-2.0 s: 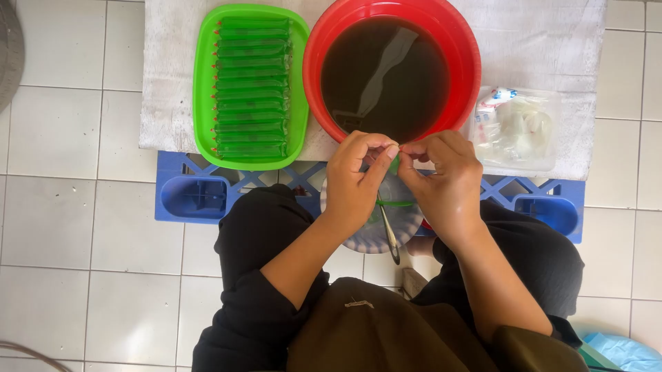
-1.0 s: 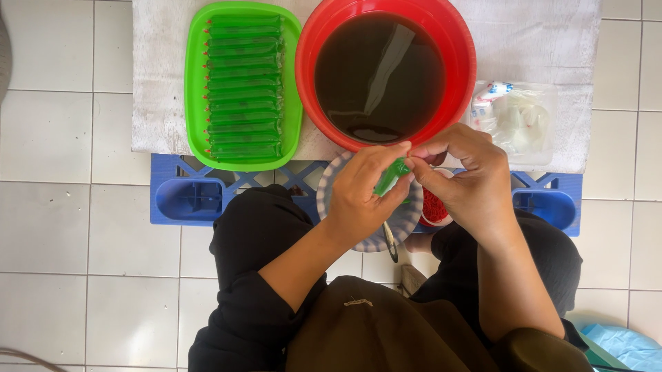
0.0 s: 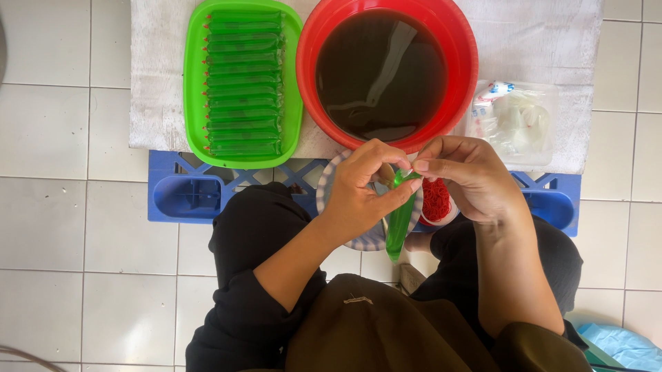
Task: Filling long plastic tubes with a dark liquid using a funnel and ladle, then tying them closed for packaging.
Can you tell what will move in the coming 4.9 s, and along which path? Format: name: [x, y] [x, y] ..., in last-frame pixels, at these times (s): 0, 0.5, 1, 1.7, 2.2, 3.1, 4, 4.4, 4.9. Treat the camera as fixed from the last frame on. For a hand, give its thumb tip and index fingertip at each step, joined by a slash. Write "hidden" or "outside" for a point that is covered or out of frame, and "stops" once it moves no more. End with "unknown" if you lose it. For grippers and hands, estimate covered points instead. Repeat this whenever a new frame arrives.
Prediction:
filled green plastic tube: [398, 214] [389, 208] [392, 211] [393, 200] [379, 141] [399, 155] outside outside [374, 12]
left hand: [417, 182]/[407, 165] [415, 176]/[412, 167] [417, 180]/[414, 169] [409, 163]/[401, 153] [346, 112]/[347, 99] [391, 146]/[402, 138] [236, 31]/[238, 8] [268, 17]/outside [276, 12]/outside
right hand: [416, 165]/[418, 167] [416, 162]/[420, 164] [421, 162]/[423, 170] [402, 146]/[405, 144] [381, 175]/[401, 147] [405, 167]/[419, 136] [467, 121]/[477, 118] [457, 116]/[467, 115] [450, 116]/[459, 114]

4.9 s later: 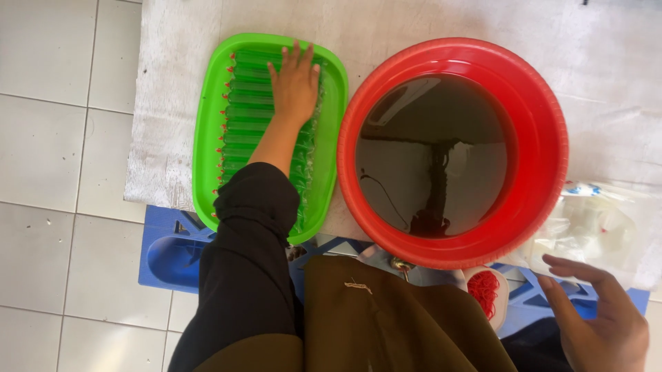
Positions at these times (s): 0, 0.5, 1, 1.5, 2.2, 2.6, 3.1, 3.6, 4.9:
clear plastic tube sleeve: hidden hidden hidden hidden [561, 241] [648, 319] [452, 365] [394, 274] [485, 310]
green plastic funnel: [387, 308] [387, 308] [387, 308] [387, 308] [387, 308] [387, 308] [387, 308] [387, 308] [599, 300]
left hand: [317, 65]/[310, 44] [443, 92]/[455, 77] outside [453, 354]/[454, 335] [450, 348]/[458, 321] outside/[498, 348] [456, 311]/[456, 290] [386, 267]/[393, 255] [478, 320]/[474, 315]
right hand: [543, 277]/[554, 273] [639, 313]/[645, 306] outside outside [542, 249]/[549, 238] outside outside [401, 371]/outside [619, 350]/[641, 363]

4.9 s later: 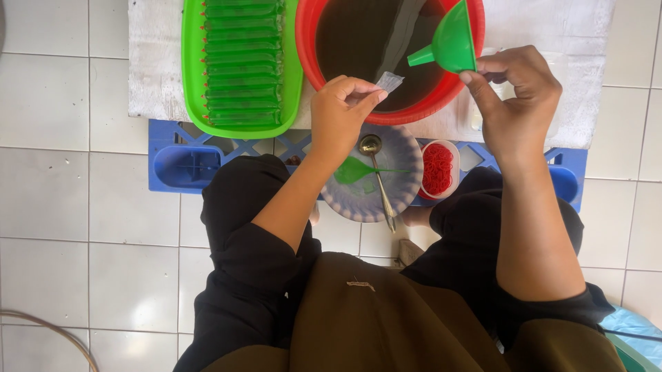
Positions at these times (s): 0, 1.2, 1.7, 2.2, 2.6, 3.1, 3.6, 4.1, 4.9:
clear plastic tube sleeve: [387, 84] [384, 99] [387, 108] [385, 117] [380, 114] [371, 112] [357, 91] [346, 51] hidden
green plastic funnel: [451, 43] [430, 61] [426, 66] [430, 63] [414, 74] [392, 60] [363, 31] [351, 3] outside
green plastic ladle: [364, 169] [364, 169] [364, 169] [364, 169] [364, 169] [364, 169] [366, 173] [397, 94] [405, 41]
left hand: [384, 94]/[381, 92] [384, 101]/[383, 99] [384, 108]/[386, 109] [392, 103]/[394, 104] [398, 106]/[397, 98] [379, 91]/[379, 89] [361, 67]/[362, 65] [351, 41]/[351, 47] [306, 16]/[307, 18]
right hand: [463, 69]/[472, 67] [447, 91]/[448, 88] [444, 90]/[442, 92] [446, 94]/[451, 89] [423, 101]/[420, 101] [421, 100]/[436, 86] [385, 172]/[384, 177] [408, 94]/[417, 99] [381, 41]/[377, 53]

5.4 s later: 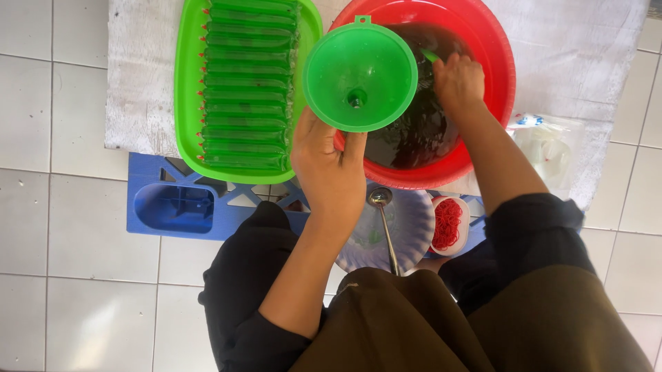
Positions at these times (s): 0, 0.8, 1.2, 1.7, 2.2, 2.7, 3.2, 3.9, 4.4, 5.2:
green plastic funnel: [360, 77] [376, 82] [372, 80] [379, 81] [384, 82] [384, 83] [387, 84] [394, 83] [396, 85] [395, 88]
green plastic ladle: [427, 55] [380, 148] hidden hidden hidden hidden hidden hidden hidden hidden
left hand: [362, 113]/[361, 112] [364, 113]/[363, 118] [359, 112]/[360, 116] [362, 121]/[363, 126] [370, 122]/[366, 135] [371, 115]/[368, 115] [367, 116]/[371, 119] [375, 120]/[375, 123] stops
right hand: [449, 78]/[446, 76] [393, 165]/[400, 163] [397, 98]/[399, 102] [459, 94]/[458, 83] [415, 146]/[420, 153] [392, 123]/[399, 124] [448, 64]/[447, 69] [415, 149]/[421, 156] [410, 133]/[414, 130] [465, 120]/[457, 132]

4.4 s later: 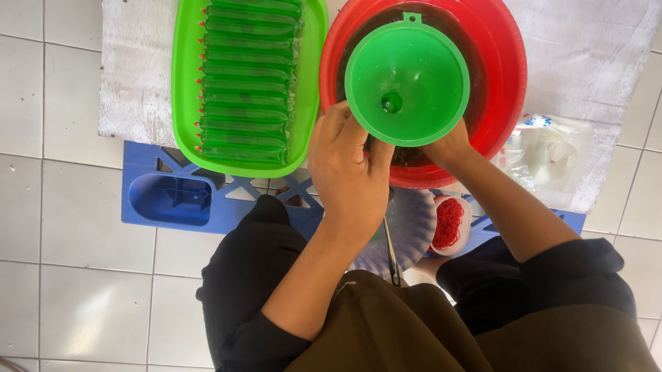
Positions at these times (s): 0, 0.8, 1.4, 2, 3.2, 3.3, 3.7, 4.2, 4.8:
clear plastic tube sleeve: hidden hidden hidden hidden hidden hidden [388, 159] [418, 176] [435, 174]
green plastic funnel: [407, 84] [406, 87] [408, 90] [407, 89] [385, 105] [376, 103] [388, 89] [441, 117] [463, 129]
green plastic ladle: hidden hidden hidden [430, 37] [387, 134] [390, 129] [445, 107] [540, 83] [526, 118]
left hand: [382, 122]/[384, 125] [383, 123]/[385, 122] [394, 120]/[392, 118] [390, 119]/[387, 123] [373, 142]/[371, 135] [365, 145]/[365, 143] [393, 140]/[383, 133] [436, 159]/[424, 143] [450, 161]/[445, 141]
right hand: [414, 130]/[419, 127] [471, 118]/[462, 131] [407, 138]/[410, 135] [442, 55]/[446, 58] [414, 141]/[417, 146] [418, 137]/[430, 150] [478, 129]/[484, 145] [585, 119]/[586, 138] [582, 152]/[592, 172]

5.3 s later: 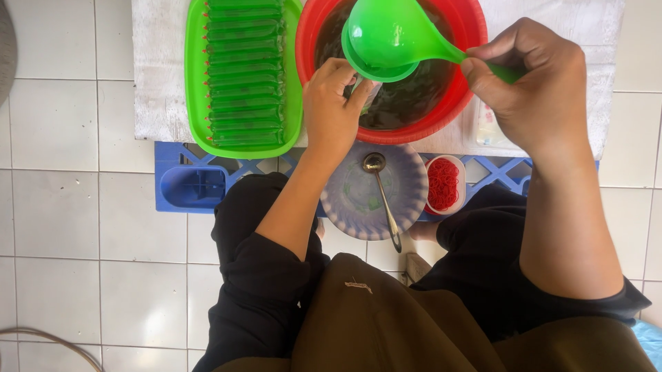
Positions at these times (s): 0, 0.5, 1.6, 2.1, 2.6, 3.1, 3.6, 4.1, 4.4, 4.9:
green plastic funnel: [380, 54] [368, 45] [337, 38] [318, 31] [367, 39] [382, 47] [383, 48] [383, 48] [373, 45] [354, 36]
green plastic ladle: [410, 35] [400, 50] [379, 114] [379, 81] [442, 9] [443, 14] [430, 16] [421, 20] [407, 29] [408, 73]
left hand: [373, 79]/[371, 74] [365, 72]/[362, 76] [330, 64]/[330, 70] [317, 57]/[311, 81] [363, 72]/[360, 78] [377, 77]/[375, 74] [375, 76]/[377, 69] [373, 77]/[373, 72] [370, 75]/[369, 75] [348, 67]/[346, 64]
right hand: [467, 59]/[477, 65] [447, 74]/[459, 74] [401, 111]/[405, 119] [407, 87]/[409, 94] [492, 19]/[491, 33] [505, 18]/[505, 31] [489, 27]/[497, 35] [474, 44]/[485, 35] [449, 42]/[469, 40] [427, 79]/[434, 76]

